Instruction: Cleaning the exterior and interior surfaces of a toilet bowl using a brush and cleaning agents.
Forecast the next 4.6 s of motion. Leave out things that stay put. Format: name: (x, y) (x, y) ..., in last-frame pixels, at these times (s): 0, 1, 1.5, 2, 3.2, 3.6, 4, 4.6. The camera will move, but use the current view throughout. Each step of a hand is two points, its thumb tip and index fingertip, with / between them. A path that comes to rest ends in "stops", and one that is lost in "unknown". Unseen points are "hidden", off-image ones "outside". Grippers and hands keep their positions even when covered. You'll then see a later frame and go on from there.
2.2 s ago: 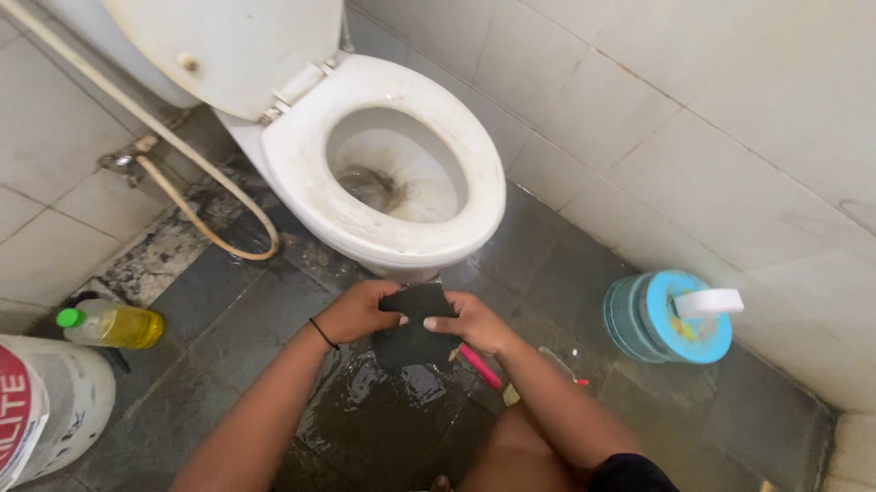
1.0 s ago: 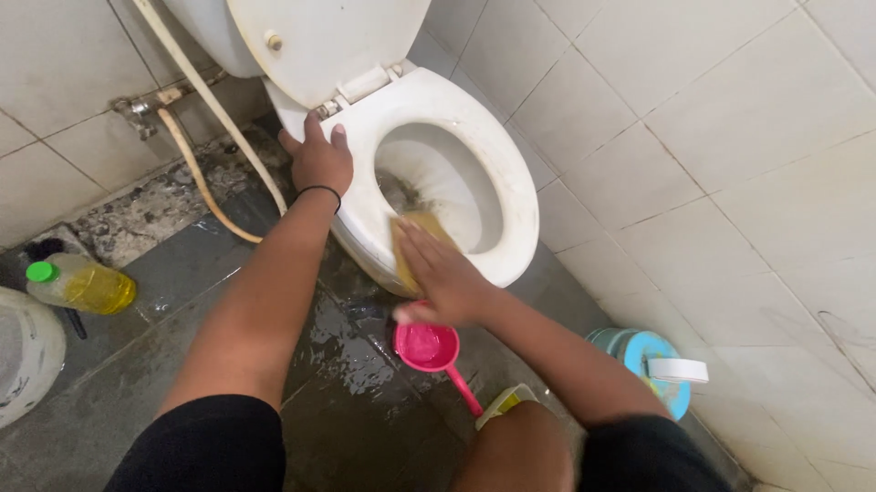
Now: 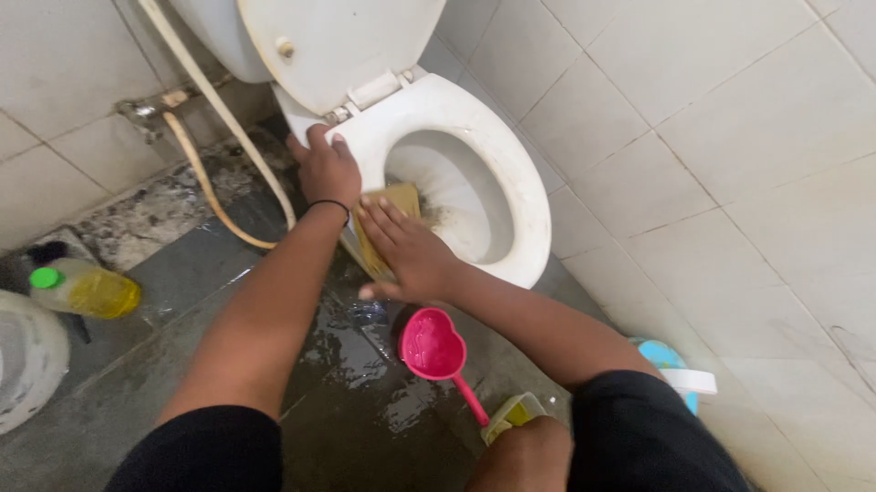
tan and black sandpaper sheet: (386, 225) (428, 259) (422, 261) (388, 236) (389, 109) (415, 99) (399, 102) (492, 133)
left hand: (338, 138)/(325, 128) (338, 137)/(324, 126) (347, 144)/(326, 138) (341, 122)/(320, 136) (318, 93)/(317, 121) (369, 146)/(320, 122) (373, 154)/(320, 122) (382, 152)/(323, 131)
right hand: (368, 303)/(369, 216) (407, 282)/(403, 239) (404, 280)/(398, 245) (350, 261)/(367, 208) (365, 131)/(360, 111) (387, 118)/(384, 95) (383, 124)/(384, 102) (471, 150)/(474, 120)

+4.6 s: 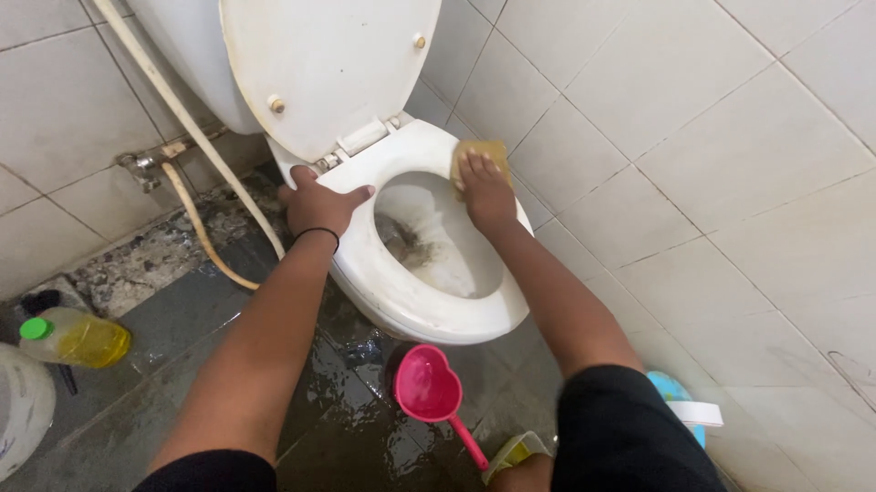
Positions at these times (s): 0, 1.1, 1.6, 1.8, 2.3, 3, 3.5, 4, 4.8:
tan and black sandpaper sheet: (480, 165) (442, 142) (457, 146) (430, 136) (429, 140) (423, 146) (420, 147) (446, 149) (481, 189)
right hand: (460, 183)/(462, 153) (429, 157)/(433, 125) (445, 155)/(454, 120) (426, 149)/(432, 110) (418, 164)/(423, 106) (420, 167)/(427, 112) (419, 178)/(428, 120) (434, 173)/(437, 122) (469, 209)/(494, 168)

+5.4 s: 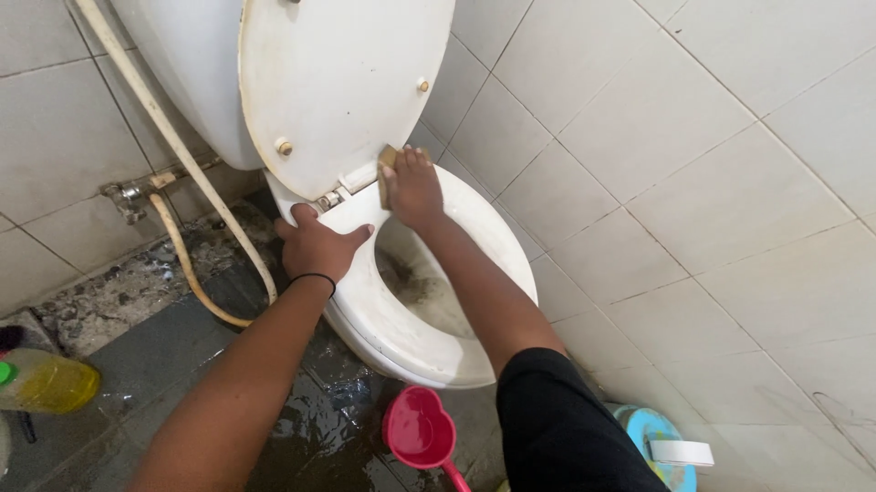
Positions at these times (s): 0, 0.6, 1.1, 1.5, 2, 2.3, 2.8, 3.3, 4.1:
tan and black sandpaper sheet: (390, 175) (501, 270) (495, 314) (462, 206) (453, 205) (493, 313) (481, 237) (390, 167) (479, 341)
right hand: (394, 168)/(411, 151) (500, 271)/(522, 249) (492, 315)/(517, 290) (431, 214)/(471, 183) (432, 219)/(465, 181) (475, 327)/(512, 284) (460, 246)/(495, 211) (375, 187)/(398, 144) (461, 361)/(469, 323)

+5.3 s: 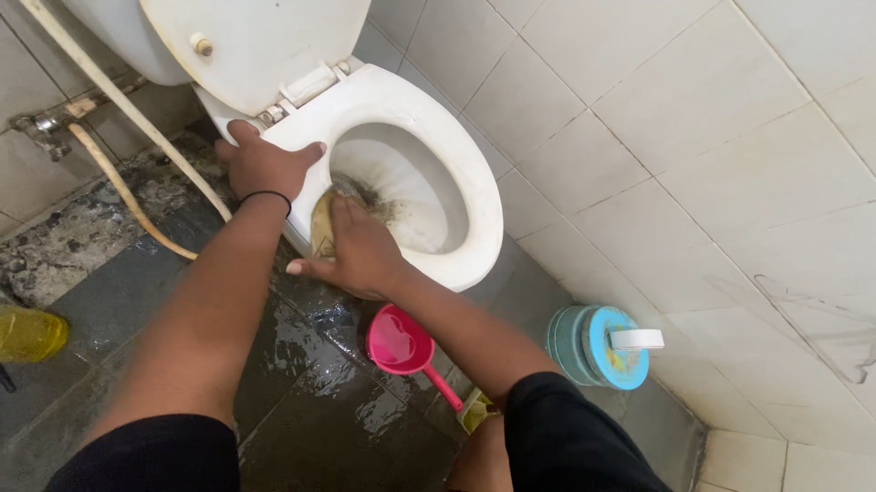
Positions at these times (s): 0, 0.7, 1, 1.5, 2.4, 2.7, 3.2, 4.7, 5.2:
tan and black sandpaper sheet: (328, 225) (397, 260) (367, 244) (438, 265) (470, 256) (410, 261) (424, 254) (379, 77) (363, 74)
left hand: (321, 151)/(248, 129) (320, 146)/(249, 126) (321, 146)/(247, 124) (320, 149)/(250, 130) (321, 148)/(249, 127) (321, 143)/(249, 123) (319, 136)/(251, 117) (324, 138)/(249, 119) (285, 106)/(252, 125)
right hand: (296, 280)/(340, 198) (332, 312)/(379, 237) (308, 303)/(353, 227) (417, 295)/(410, 262) (458, 285)/(453, 259) (383, 283)/(383, 251) (413, 266)/(414, 246) (350, 80)/(365, 59) (315, 89)/(348, 54)

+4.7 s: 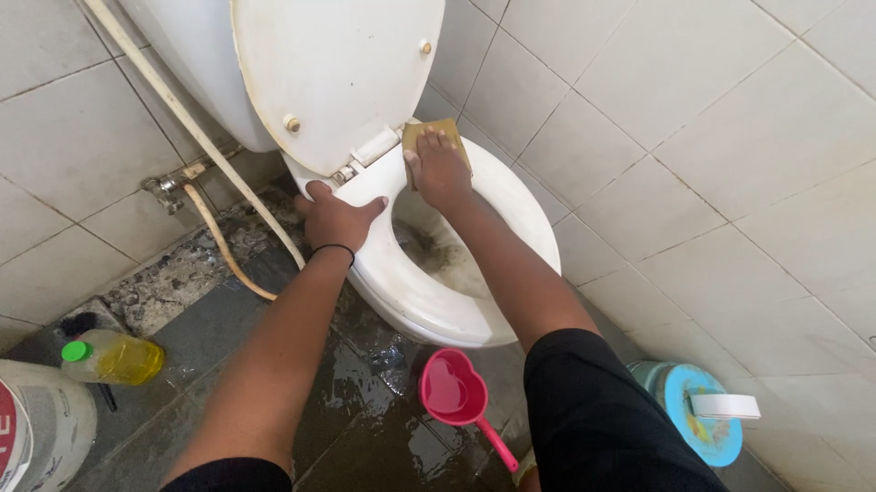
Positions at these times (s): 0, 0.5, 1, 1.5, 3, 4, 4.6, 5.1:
tan and black sandpaper sheet: (435, 146) (421, 147) (395, 158) (409, 136) (387, 151) (382, 168) (377, 198) (455, 304)
left hand: (384, 204)/(321, 189) (352, 178)/(323, 193) (350, 174)/(316, 190) (355, 171)/(315, 184) (350, 170)/(316, 184) (346, 167)/(318, 182) (330, 167)/(319, 180) (373, 184)/(317, 182)
right hand: (409, 151)/(423, 131) (378, 162)/(408, 129) (375, 176)/(384, 145) (378, 170)/(386, 151) (364, 186)/(372, 148) (368, 202)/(370, 165) (368, 242)/(357, 206) (447, 352)/(431, 310)

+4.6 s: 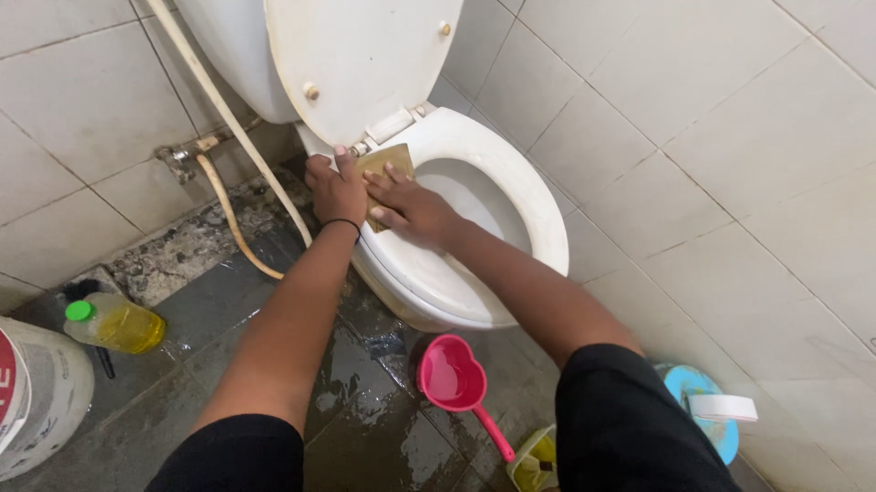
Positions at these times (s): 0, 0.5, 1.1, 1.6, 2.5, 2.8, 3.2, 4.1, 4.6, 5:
tan and black sandpaper sheet: (385, 178) (453, 282) (526, 294) (506, 380) (410, 470) stops
pink heart-shaped water dipper: (452, 374) (452, 374) (452, 374) (452, 374) (461, 366) (484, 384) (589, 353) (599, 243) (557, 153) (478, 113)
left hand: (340, 147)/(328, 161) (380, 166)/(326, 162) (386, 175)/(338, 162) (389, 179)/(350, 167) (390, 181)/(344, 159) (391, 184)/(331, 148) (390, 189)/(335, 149) (389, 184)/(336, 146) stops
right hand: (374, 219)/(365, 186) (444, 329)/(431, 288) (527, 326)/(516, 304) (538, 393)/(522, 377) (444, 421)/(456, 422) (468, 425)/(464, 429) (565, 429)/(566, 435) (575, 283)/(576, 295) (533, 198)/(538, 201) (474, 180)/(483, 180)

